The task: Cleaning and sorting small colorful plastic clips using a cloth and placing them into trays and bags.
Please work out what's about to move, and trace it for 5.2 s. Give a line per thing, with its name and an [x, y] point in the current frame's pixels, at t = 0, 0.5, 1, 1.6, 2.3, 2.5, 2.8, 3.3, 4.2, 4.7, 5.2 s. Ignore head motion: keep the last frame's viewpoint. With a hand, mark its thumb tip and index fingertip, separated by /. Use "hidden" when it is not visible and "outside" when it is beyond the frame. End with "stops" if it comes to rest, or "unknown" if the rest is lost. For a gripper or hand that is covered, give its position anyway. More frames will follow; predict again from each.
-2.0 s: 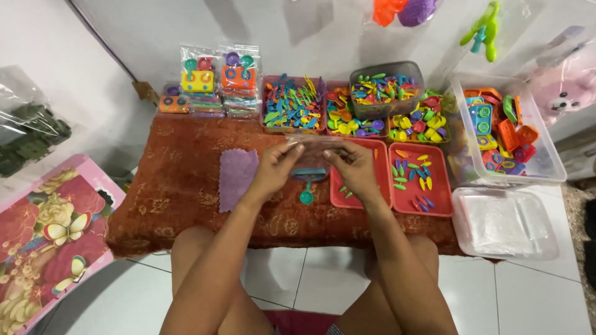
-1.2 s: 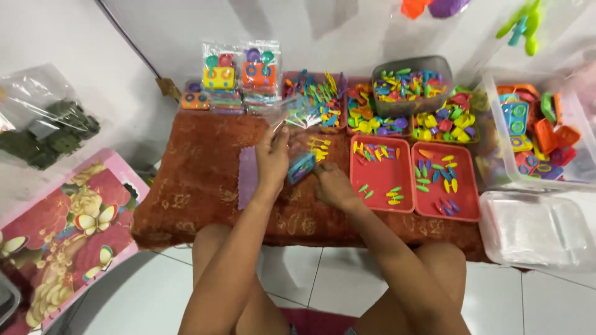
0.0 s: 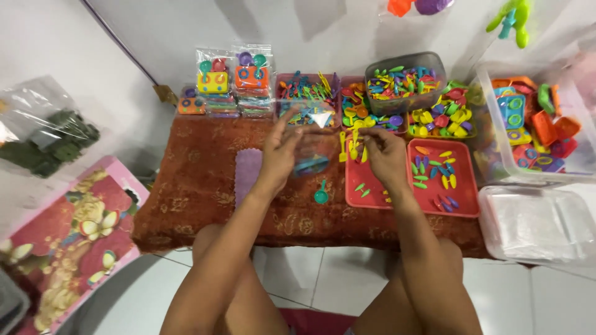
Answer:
clear plastic bag with blue toy stove: [310, 141] [335, 152] [338, 155] [339, 159] [340, 165] [342, 171] [341, 177] [341, 181] [342, 176] stops
yellow toy utensil set: [353, 146] [364, 136] [366, 137] [375, 129] [387, 121] [374, 128] [369, 133] [366, 136] stops
left hand: [300, 130]/[297, 103] [331, 142]/[335, 131] [337, 144]/[337, 139] [344, 145]/[344, 140] [347, 160]/[350, 149] [347, 157]/[355, 148] [349, 161]/[353, 156] [352, 166]/[354, 154] [351, 164]/[350, 149] stops
right hand: [367, 139]/[361, 131] [365, 133]/[368, 122] [367, 130]/[367, 124] [384, 123]/[382, 115] [394, 123]/[401, 108] [379, 130]/[385, 117] [377, 134]/[382, 120] [374, 134]/[379, 122] [373, 132]/[378, 120] [372, 130]/[377, 118] [368, 133]/[374, 120]

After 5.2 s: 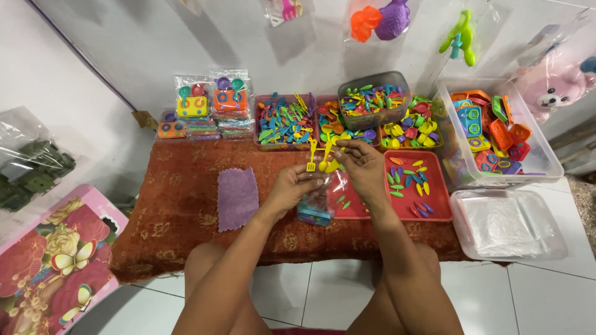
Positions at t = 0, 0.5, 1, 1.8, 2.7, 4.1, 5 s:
clear plastic bag with blue toy stove: [316, 195] [315, 196] [313, 193] [312, 179] [323, 172] [326, 163] [319, 160]
yellow toy utensil set: [322, 156] [320, 162] [318, 170] [312, 164] [324, 168] [322, 170] [323, 164]
left hand: [323, 184]/[321, 169] [325, 186]/[325, 169] [320, 179]/[318, 164] [314, 169]/[306, 149] [323, 188]/[325, 179] [319, 190]/[320, 178] [319, 186]/[319, 174]
right hand: [335, 153]/[340, 140] [330, 157]/[332, 144] [328, 165]/[327, 155] [320, 165]/[324, 160] [336, 156]/[339, 141] [330, 161]/[333, 155] [334, 156]/[335, 151]

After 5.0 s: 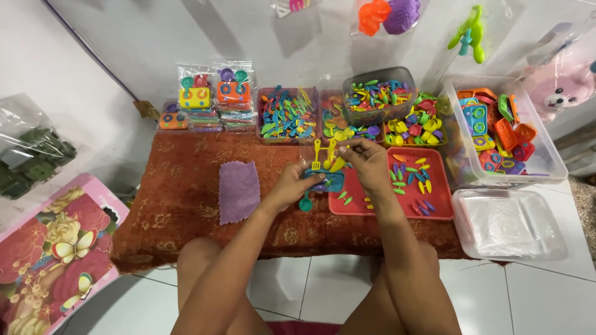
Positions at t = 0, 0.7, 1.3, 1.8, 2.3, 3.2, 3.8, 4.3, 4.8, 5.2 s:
clear plastic bag with blue toy stove: [323, 154] [328, 152] [330, 158] [330, 153] [323, 162] [322, 163] [329, 166] [330, 173] [330, 171] [331, 168]
yellow toy utensil set: [327, 157] [327, 164] [332, 170] [330, 165] [325, 162] [326, 164] [331, 165] [334, 173] [331, 176] [327, 179]
left hand: [322, 179]/[322, 167] [320, 184]/[325, 170] [319, 190]/[330, 179] [315, 184]/[328, 165] [327, 182]/[325, 167] [326, 175]/[325, 164] [328, 182]/[331, 164] [325, 178]/[332, 172] [320, 171]/[328, 171] [325, 166]/[328, 174]
right hand: [339, 149]/[340, 144] [333, 158]/[338, 153] [332, 161]/[337, 157] [337, 152]/[336, 143] [330, 157]/[334, 146] [332, 158]/[336, 148] [340, 154]/[343, 150] [334, 159]/[338, 154] [332, 159]/[335, 152] [323, 165]/[330, 152]

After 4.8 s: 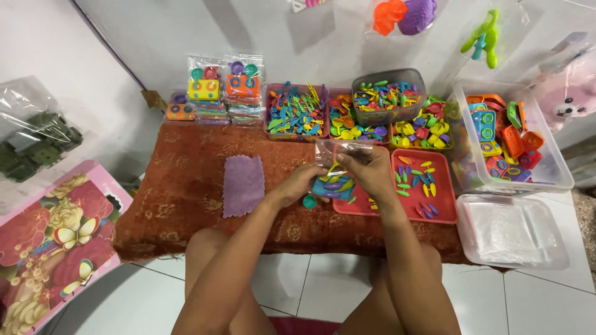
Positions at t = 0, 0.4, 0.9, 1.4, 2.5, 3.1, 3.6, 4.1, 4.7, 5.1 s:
clear plastic bag with blue toy stove: [336, 171] [337, 168] [337, 168] [342, 174] [317, 157] [310, 164] [278, 161] [285, 164] [308, 173] [311, 176]
yellow toy utensil set: [336, 177] [333, 179] [335, 179] [342, 195] hidden hidden hidden hidden hidden hidden
yellow toy pan: hidden hidden hidden hidden hidden [308, 175] [304, 175] [313, 172] [348, 155] [344, 152]
left hand: [325, 171]/[333, 171] [332, 166]/[334, 175] [327, 163]/[333, 163] [338, 184]/[340, 177] [328, 166]/[337, 161] [300, 154]/[307, 145] [276, 145]/[281, 136] [274, 142]/[282, 136] [304, 155]/[308, 153] [310, 161]/[313, 158]
right hand: [339, 160]/[343, 152] [330, 165]/[337, 152] [353, 150]/[343, 153] [367, 152]/[363, 134] [342, 151]/[386, 125] [323, 172]/[339, 139] [304, 184]/[301, 170] [310, 178]/[311, 166] [348, 151]/[359, 142] [359, 141]/[347, 143]

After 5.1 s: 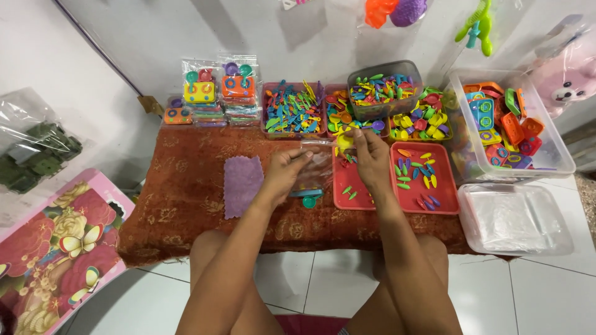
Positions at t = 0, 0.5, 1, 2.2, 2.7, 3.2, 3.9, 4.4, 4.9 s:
clear plastic bag with blue toy stove: [312, 168] [315, 172] [317, 174] [323, 171] [322, 168] [317, 167] [340, 167] [331, 168] [327, 152]
yellow toy pan: [344, 142] [338, 142] [336, 145] [340, 151] [338, 154] [335, 156] [351, 150] [337, 163] [324, 165]
left hand: [310, 154]/[313, 150] [326, 169]/[327, 156] [326, 169]/[325, 156] [324, 155]/[324, 150] [322, 151]/[326, 148] [310, 148]/[310, 143] [331, 200]/[329, 182] [332, 195]/[332, 180] [327, 184]/[325, 173]
right hand: [358, 131]/[346, 134] [336, 148]/[337, 145] [334, 153]/[337, 145] [335, 149]/[340, 143] [338, 146]/[338, 140] [327, 164]/[330, 149] [346, 148]/[351, 141] [353, 143]/[353, 130] [333, 163]/[336, 150]

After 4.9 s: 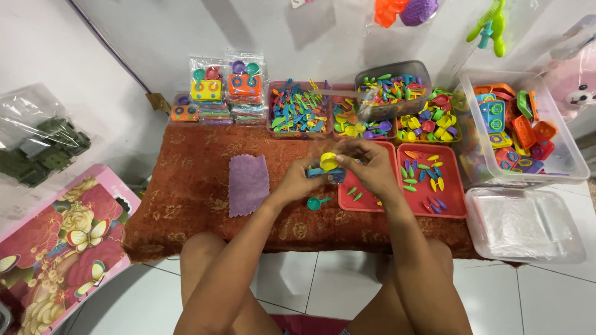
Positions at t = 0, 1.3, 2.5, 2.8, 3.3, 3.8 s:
clear plastic bag with blue toy stove: [331, 149] [322, 153] [305, 173] [319, 185] [325, 190] [324, 184]
yellow toy pan: [328, 162] [313, 153] [295, 171] [313, 194] [320, 200] [319, 196]
teal toy pan: [315, 203] [315, 203] [353, 139] [382, 114] [367, 135] [360, 146]
left hand: [331, 182]/[328, 170] [328, 166]/[322, 151] [308, 182]/[305, 168] [322, 208]/[319, 197] [328, 213]/[324, 204] [325, 210]/[324, 197]
right hand: [336, 160]/[340, 146] [356, 136]/[355, 130] [358, 144]/[355, 137] [376, 131]/[384, 107] [363, 138]/[369, 132] [361, 139]/[363, 132]

